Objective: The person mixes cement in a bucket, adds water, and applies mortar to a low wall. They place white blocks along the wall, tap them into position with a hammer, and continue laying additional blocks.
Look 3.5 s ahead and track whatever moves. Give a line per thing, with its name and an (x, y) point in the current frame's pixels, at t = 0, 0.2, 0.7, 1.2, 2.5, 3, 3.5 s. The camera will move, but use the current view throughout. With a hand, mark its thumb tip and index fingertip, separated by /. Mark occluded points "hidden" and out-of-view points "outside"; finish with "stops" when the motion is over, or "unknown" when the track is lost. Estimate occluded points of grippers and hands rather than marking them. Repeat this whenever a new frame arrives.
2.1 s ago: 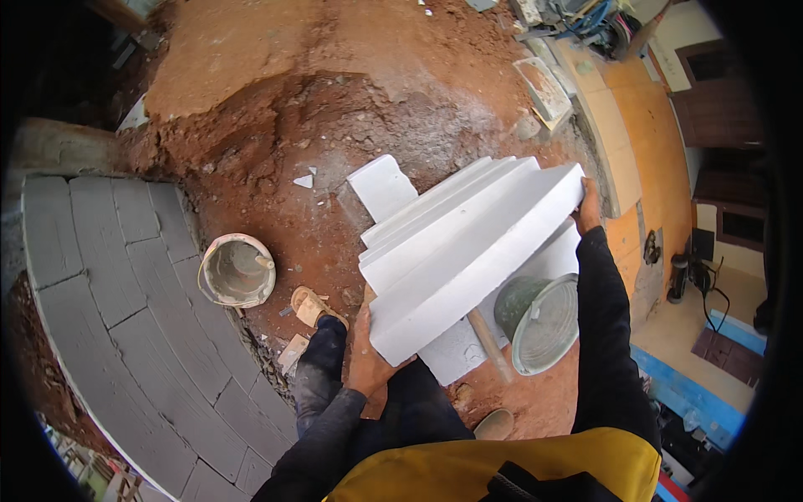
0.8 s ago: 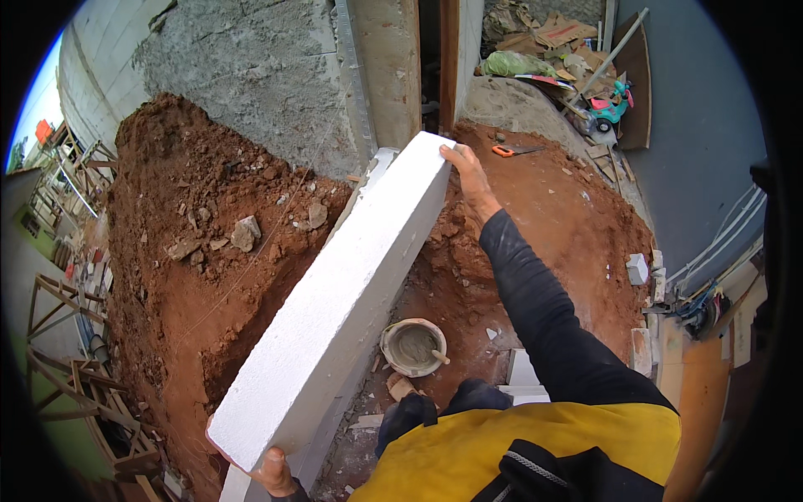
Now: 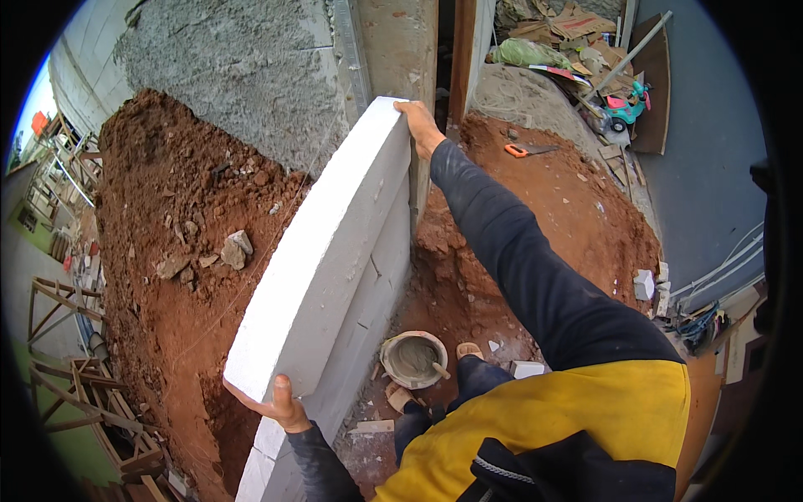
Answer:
left hand: (276, 376)/(228, 361) (283, 369)/(235, 357) (284, 366)/(239, 357) (282, 364)/(239, 351) (300, 358)/(248, 342) (327, 371)/(294, 353) (322, 367)/(302, 356)
right hand: (395, 102)/(397, 106) (394, 107)/(394, 111) (392, 113)/(394, 117) (394, 114)/(403, 115) (400, 120)/(412, 128) (403, 145)/(406, 160) (397, 149)/(396, 161)

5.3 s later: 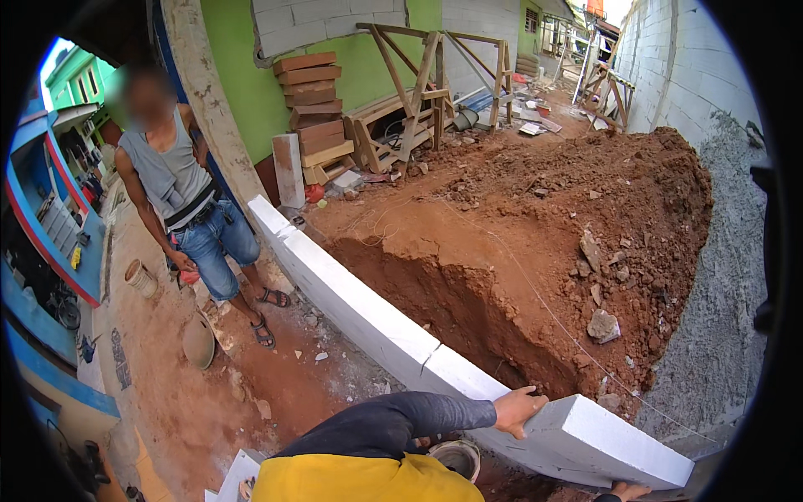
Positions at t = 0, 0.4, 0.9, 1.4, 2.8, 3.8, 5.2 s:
wooden-handled hatchet hammer: hidden hidden hidden outside (444, 492) (518, 433) (671, 494)
right hand: (656, 477)/(651, 472) (653, 453)/(648, 449) (544, 459)/(542, 459) (366, 489)/(360, 488) outside (483, 461)/(509, 466) outside

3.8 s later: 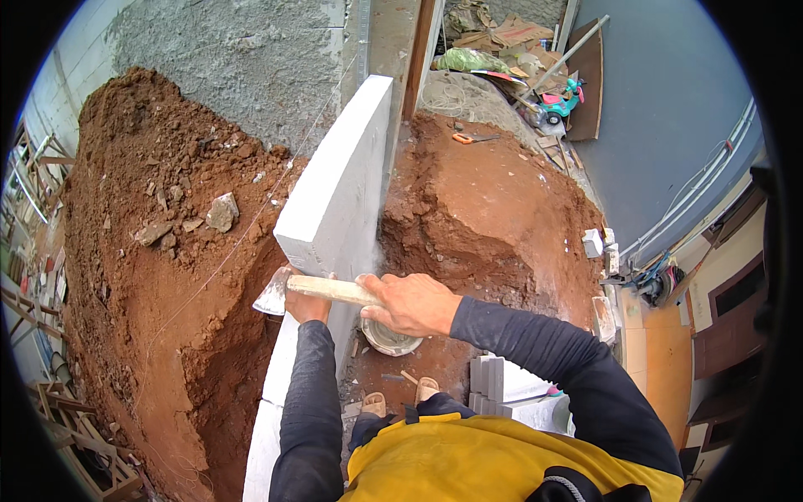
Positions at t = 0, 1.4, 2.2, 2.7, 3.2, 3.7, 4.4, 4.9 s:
wooden-handled hatchet hammer: (329, 290) (398, 89) (398, 175) (329, 316) (314, 336) (325, 281) (403, 87) (496, 396)
left hand: (335, 280)/(301, 267) (330, 286)/(296, 275) (329, 286)/(292, 278) (336, 281)/(300, 266) (342, 278)/(306, 265) (339, 285)/(308, 267) (331, 292)/(283, 273) (292, 283)/(258, 262)
right hand: (369, 315)/(367, 283) (406, 99)/(414, 97) (398, 178)/(394, 188) (391, 335)/(364, 300) (374, 335)/(343, 303) (378, 287)/(374, 260) (406, 101)/(413, 108) (486, 399)/(480, 411)

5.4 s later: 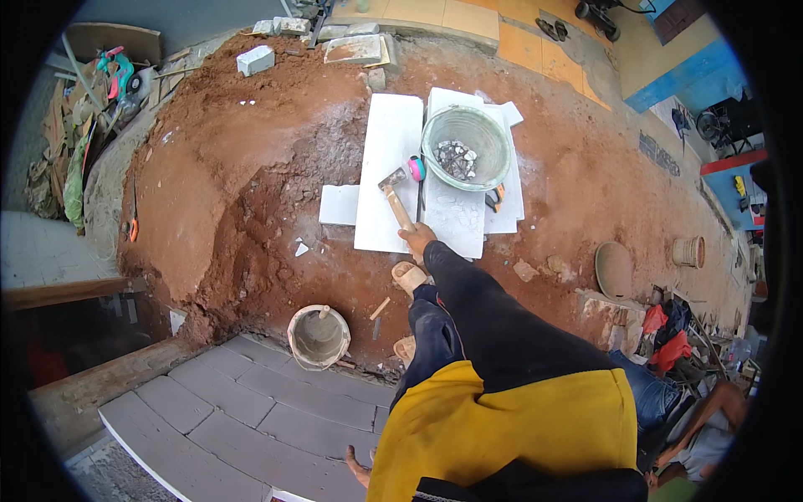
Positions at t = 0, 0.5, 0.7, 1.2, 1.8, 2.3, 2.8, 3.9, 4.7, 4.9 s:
left hand: (374, 443)/(345, 449) (333, 416)/(336, 419) (293, 393)/(298, 411) (326, 383)/(341, 397) (252, 297)/(307, 254) (289, 340)/(315, 320) (345, 414)/(347, 408) (304, 418)/(304, 430) (414, 390)/(417, 392) (462, 369)/(463, 365)
right hand: (398, 234)/(407, 237) (479, 164)/(484, 167) (468, 177)/(469, 175) (467, 167)/(474, 171) (325, 302)/(319, 293) (318, 326)/(322, 327) (262, 346)/(262, 343) (288, 415)/(286, 413) (263, 344)/(267, 345) (276, 349)/(285, 345)

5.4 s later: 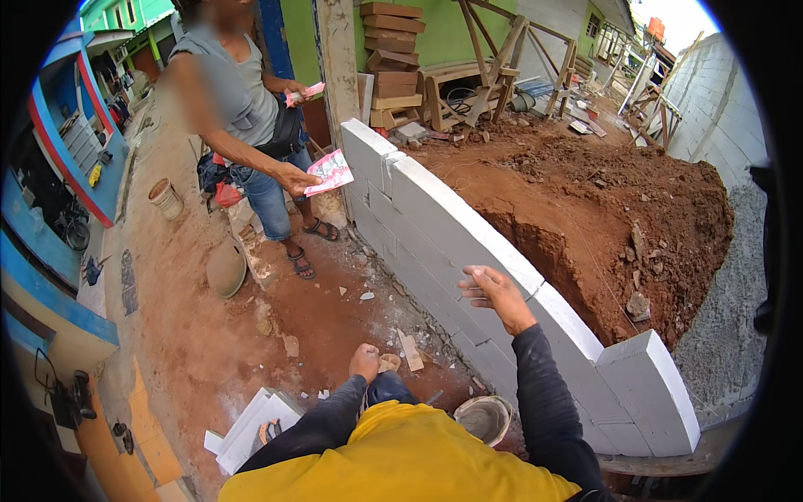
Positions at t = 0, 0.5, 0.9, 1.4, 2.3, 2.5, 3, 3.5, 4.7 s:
bunch of pink banknotes: (326, 173) (333, 173) (386, 170) (531, 390) (580, 382) (581, 381) (580, 379) (578, 380) (590, 427)
left hand: (371, 353)/(372, 352) (326, 371)/(330, 369) (335, 331)/(334, 332) (479, 342)/(473, 353) (555, 374)/(554, 378) (556, 371)/(554, 375) (558, 370)/(556, 373) (550, 362)/(547, 367) (560, 390)/(545, 389)
right hand: (480, 274)/(468, 276) (343, 174)/(346, 182) (393, 191)/(392, 188) (512, 393)/(529, 383) (561, 395)/(557, 391) (564, 392)/(561, 391) (562, 389)/(562, 384) (561, 390)/(562, 384) (567, 413)/(573, 407)

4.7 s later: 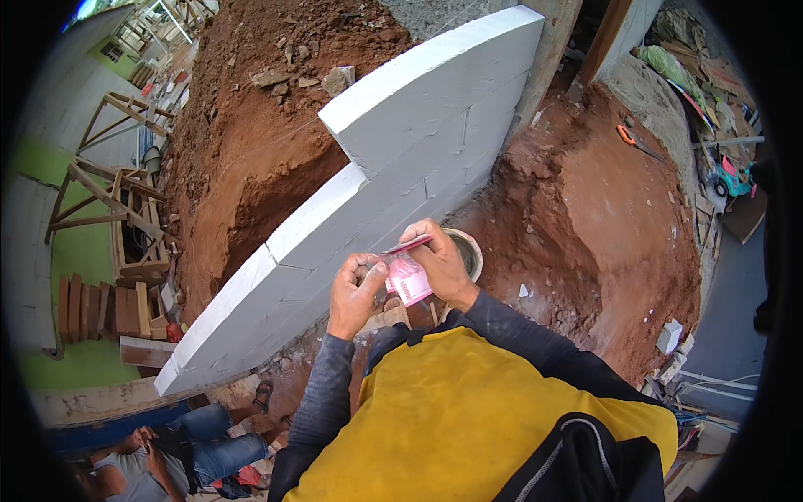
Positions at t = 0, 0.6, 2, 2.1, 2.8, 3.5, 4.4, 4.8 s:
bunch of pink banknotes: (408, 270) (368, 260) (348, 311) (348, 310) (361, 322) (385, 307) (458, 295) (432, 364)
left hand: (373, 263)/(377, 267) (363, 275)/(374, 267) (330, 325)/(339, 330) (329, 325)/(338, 330) (337, 325)/(349, 329) (367, 320)/(367, 327) (403, 287)/(403, 284) (399, 296)/(408, 300)
right hand: (408, 249)/(402, 239) (413, 251)/(397, 239) (346, 301)/(337, 294) (346, 300)/(337, 294) (364, 305)/(357, 318) (389, 303)/(382, 304) (463, 307)/(460, 292) (431, 366)/(429, 353)

